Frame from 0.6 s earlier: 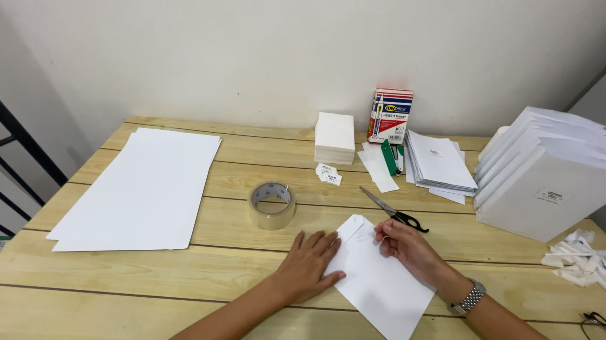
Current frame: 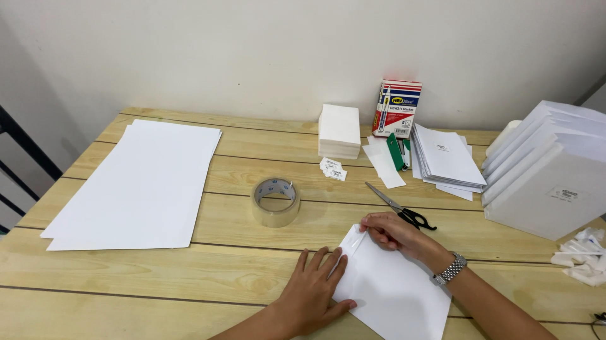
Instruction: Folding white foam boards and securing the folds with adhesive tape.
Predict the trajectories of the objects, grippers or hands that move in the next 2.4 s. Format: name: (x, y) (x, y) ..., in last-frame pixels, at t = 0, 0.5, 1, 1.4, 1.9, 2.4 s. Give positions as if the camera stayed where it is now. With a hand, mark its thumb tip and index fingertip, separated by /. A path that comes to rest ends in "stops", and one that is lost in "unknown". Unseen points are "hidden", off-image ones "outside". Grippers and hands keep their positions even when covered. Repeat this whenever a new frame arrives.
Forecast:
left hand: (356, 302)/(344, 259) (357, 304)/(345, 260) (359, 302)/(343, 269) (361, 302)/(343, 268) (361, 302)/(347, 266) (367, 286)/(366, 253)
right hand: (363, 220)/(363, 233) (359, 219)/(361, 233) (354, 227)/(362, 234) (348, 236)/(361, 232) (359, 221)/(371, 211) (363, 223)/(370, 213)

